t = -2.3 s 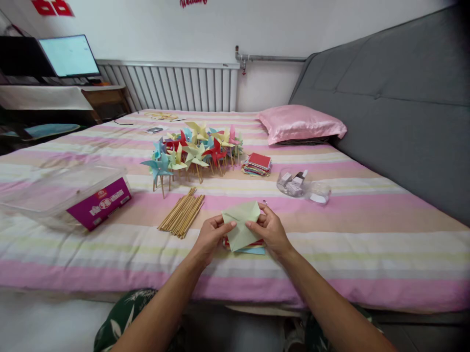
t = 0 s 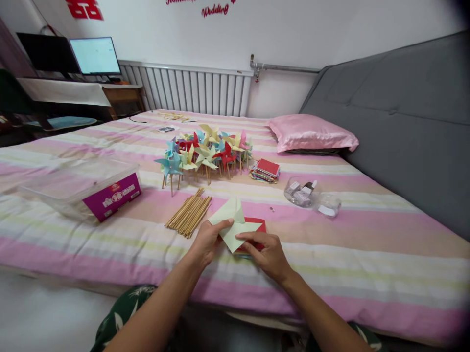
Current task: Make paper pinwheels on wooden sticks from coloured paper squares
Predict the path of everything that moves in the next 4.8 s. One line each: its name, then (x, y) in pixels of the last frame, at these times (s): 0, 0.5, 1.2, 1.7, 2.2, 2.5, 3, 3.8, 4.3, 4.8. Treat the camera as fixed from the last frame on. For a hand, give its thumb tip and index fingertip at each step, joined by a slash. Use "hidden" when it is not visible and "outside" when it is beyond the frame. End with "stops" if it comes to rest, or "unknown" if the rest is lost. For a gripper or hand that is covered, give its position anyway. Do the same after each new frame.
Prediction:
pale green pinwheel paper: (234, 224) (239, 225) (244, 226) (243, 225) (248, 227) (249, 232) (245, 239) (236, 225) stops
left hand: (235, 219)/(234, 213) (241, 224)/(238, 226) (246, 227)/(243, 227) (245, 224)/(243, 221) (250, 227)/(248, 225) (246, 226)/(250, 232) (248, 234)/(248, 232) (237, 220)/(234, 219) (236, 221)/(235, 220) (241, 223)/(239, 223)
right hand: (243, 244)/(236, 237) (247, 234)/(246, 237) (249, 228)/(251, 234) (249, 230)/(264, 211) (253, 224)/(262, 210) (253, 228)/(257, 213) (247, 234)/(252, 215) (262, 226)/(268, 213) (240, 244)/(234, 237) (244, 234)/(244, 238)

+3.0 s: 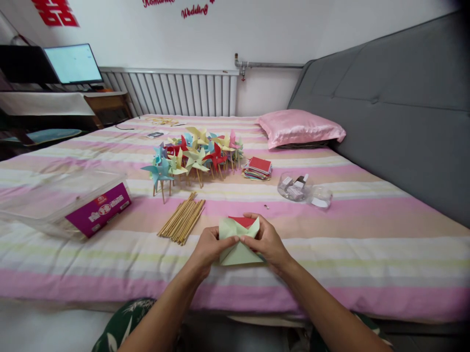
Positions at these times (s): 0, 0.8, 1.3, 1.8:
pale green pinwheel paper: (239, 242) (229, 229) stops
left hand: (241, 237)/(241, 234) (229, 223)/(227, 222) (228, 225)/(227, 224) (233, 226)/(231, 226)
right hand: (240, 237)/(245, 216) (254, 227)/(259, 213) (234, 248)/(228, 241) (237, 237)/(238, 241)

